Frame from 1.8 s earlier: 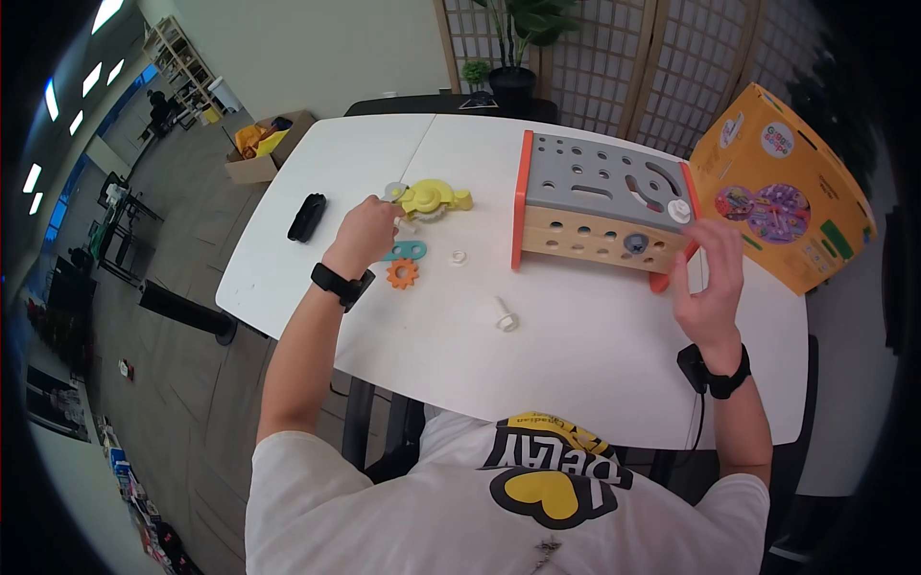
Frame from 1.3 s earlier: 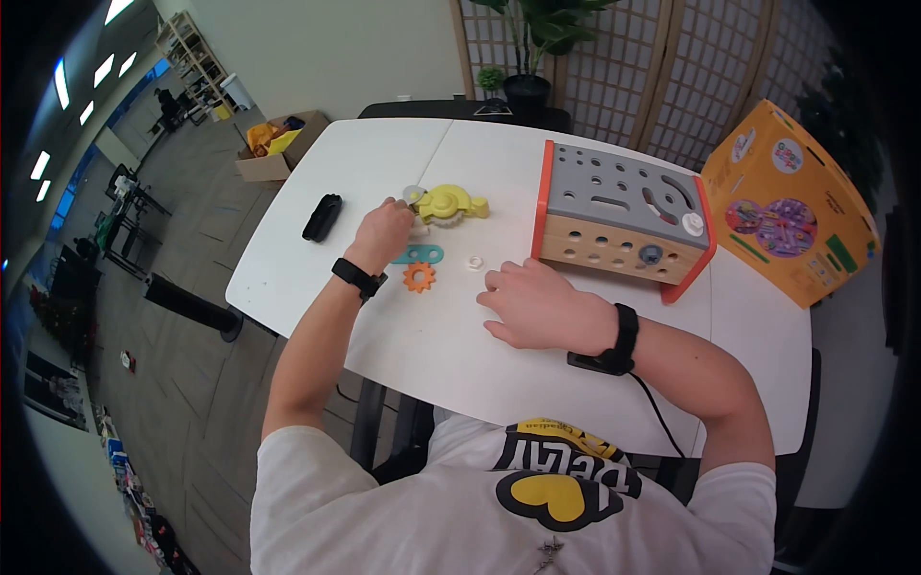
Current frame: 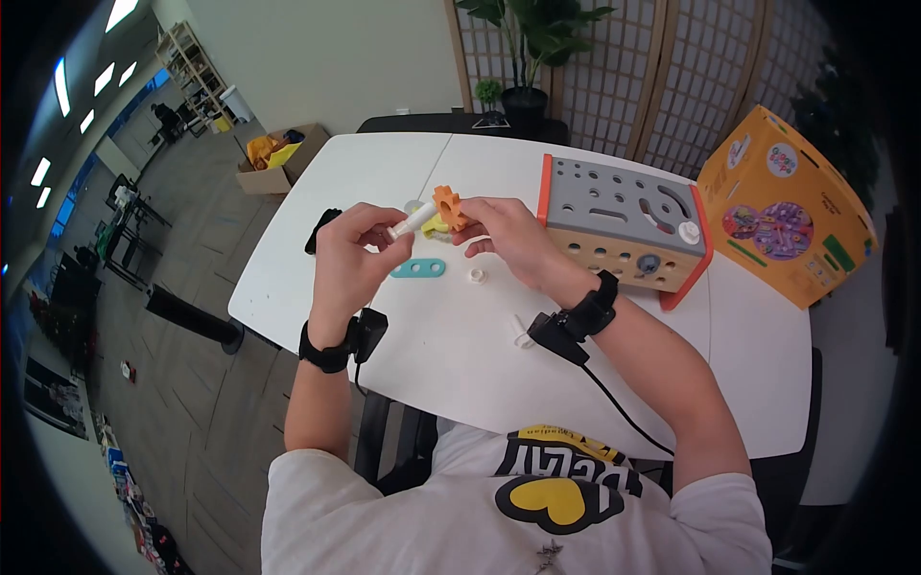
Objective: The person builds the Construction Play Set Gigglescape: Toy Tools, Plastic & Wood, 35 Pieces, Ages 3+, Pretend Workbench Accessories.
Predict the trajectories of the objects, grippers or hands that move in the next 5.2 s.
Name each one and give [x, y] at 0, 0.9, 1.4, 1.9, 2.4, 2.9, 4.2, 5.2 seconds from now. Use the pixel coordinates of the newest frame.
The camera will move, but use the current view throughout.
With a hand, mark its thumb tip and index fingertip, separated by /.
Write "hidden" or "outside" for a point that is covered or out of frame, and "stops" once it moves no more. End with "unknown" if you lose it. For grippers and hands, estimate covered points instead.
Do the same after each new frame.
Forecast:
orange toy gear: [449, 208] [553, 255] [600, 281] [613, 271] [616, 262] [624, 260] [646, 277] [646, 277]
white toy bolt: [413, 220] [587, 239] [618, 268] [628, 267] [623, 267] hidden [650, 298] [650, 298]
yellow and gray toy saw: [432, 224] [432, 224] [432, 224] [432, 224] [432, 224] [432, 224] [444, 202] [596, 153]
left hand: [408, 236]/[402, 220] [558, 281]/[533, 244] [590, 301]/[573, 272] [598, 287]/[613, 225] [596, 272]/[619, 223] [596, 277]/[616, 224] [400, 202]/[417, 186] [558, 159]/[562, 125]
right hand: [462, 204]/[445, 222] [568, 271]/[545, 269] [595, 299]/[600, 291] [604, 290]/[610, 286] [598, 276]/[594, 275] [599, 276]/[589, 270] [678, 233]/[675, 212] [680, 234]/[673, 214]

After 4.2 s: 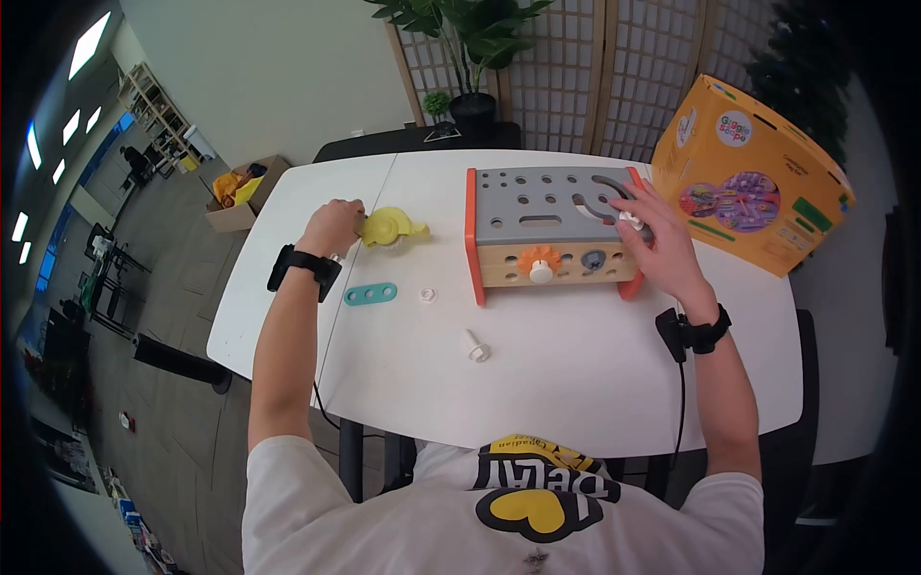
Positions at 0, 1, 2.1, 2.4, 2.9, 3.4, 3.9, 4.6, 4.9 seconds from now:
wooden toy workbench with red sides: [554, 231] [553, 239] [565, 256] stops
white toy bolt: [476, 346] [476, 346] [473, 332] [472, 328] [459, 274] [460, 258] [463, 246] stops
yellow and gray toy saw: [384, 227] [492, 164] [514, 202] stops
left hand: [347, 231]/[361, 213] [479, 171]/[479, 135] [485, 361]/[473, 345] [468, 351]/[469, 338] [450, 289]/[457, 280] [451, 260]/[459, 251] [459, 250]/[452, 241] [420, 296]/[422, 294] [433, 297]/[433, 288]
right hand: [620, 225]/[616, 203] [622, 226]/[614, 206] [639, 202]/[626, 198] [641, 201]/[631, 200] [641, 201]/[633, 200] [642, 202]/[630, 199] [641, 201]/[630, 198] [643, 227]/[645, 190] [643, 255]/[654, 205]

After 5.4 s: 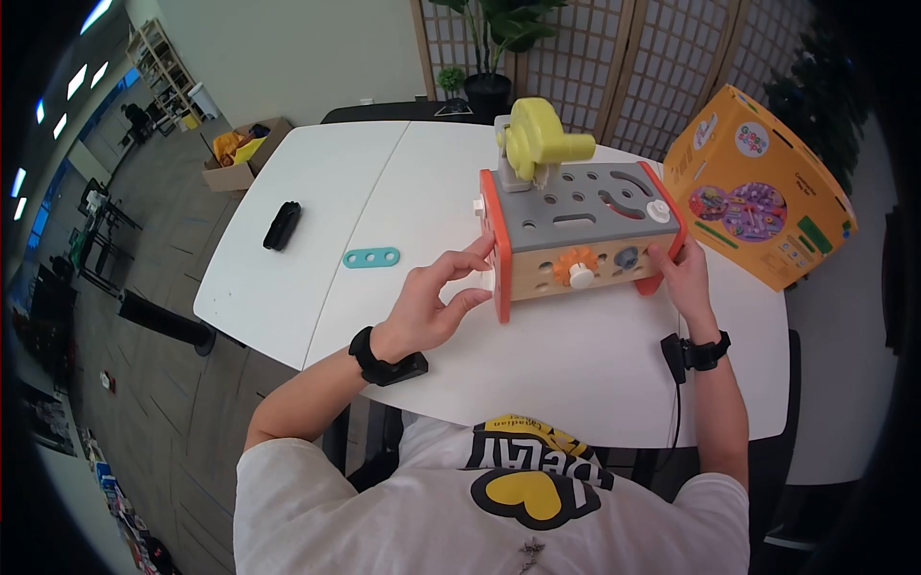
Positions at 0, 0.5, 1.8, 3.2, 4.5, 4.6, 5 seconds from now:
white toy bolt: [479, 207] hidden hidden [475, 244] stops
white toy nut: [486, 280] [463, 212] [469, 197] [491, 243] stops
left hand: [486, 293]/[484, 267] [464, 222]/[461, 208] [471, 218]/[466, 201] [454, 235]/[453, 237] stops
right hand: [650, 243]/[655, 225] [664, 215]/[656, 212] [563, 250]/[559, 224] [488, 252]/[490, 238] [497, 250]/[496, 243] stops

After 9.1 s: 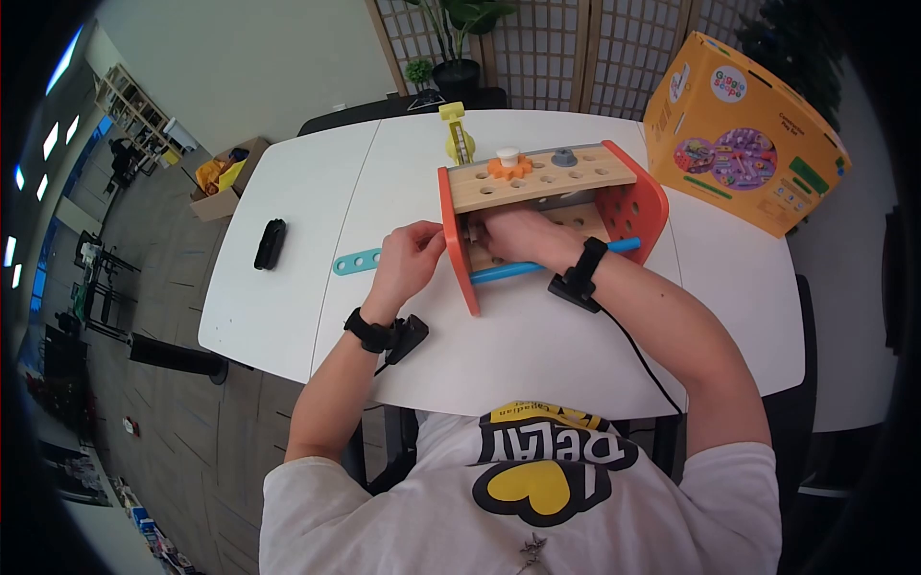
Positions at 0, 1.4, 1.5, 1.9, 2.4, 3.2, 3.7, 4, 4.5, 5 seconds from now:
wooden toy workbench with red sides: [548, 217] [548, 217] [548, 217] [548, 217] [548, 217] [554, 214] [546, 178] [548, 179] [540, 183] [540, 183]
white toy bolt: [463, 236] hidden hidden hidden hidden hidden hidden [432, 158] stops
teal three-hole strip: [358, 262] [358, 262] [358, 262] [358, 262] [358, 262] [358, 262] [358, 262] [358, 262] [358, 262] [373, 196]
left hand: [443, 233]/[442, 232] [444, 235]/[442, 234] [444, 235]/[442, 234] [444, 235]/[442, 235] [445, 235]/[443, 235] [449, 194]/[447, 206] [467, 223]/[443, 154] [467, 242]/[449, 172] [364, 268]/[370, 237] [360, 220]/[364, 190]
right hand: [485, 238]/[479, 233] [491, 245]/[480, 233] [493, 246]/[480, 234] [483, 246]/[472, 234] [484, 245]/[472, 232] [641, 147]/[627, 158] [644, 182]/[638, 146] [633, 216]/[641, 163] [632, 222]/[639, 165] [624, 229]/[639, 159]

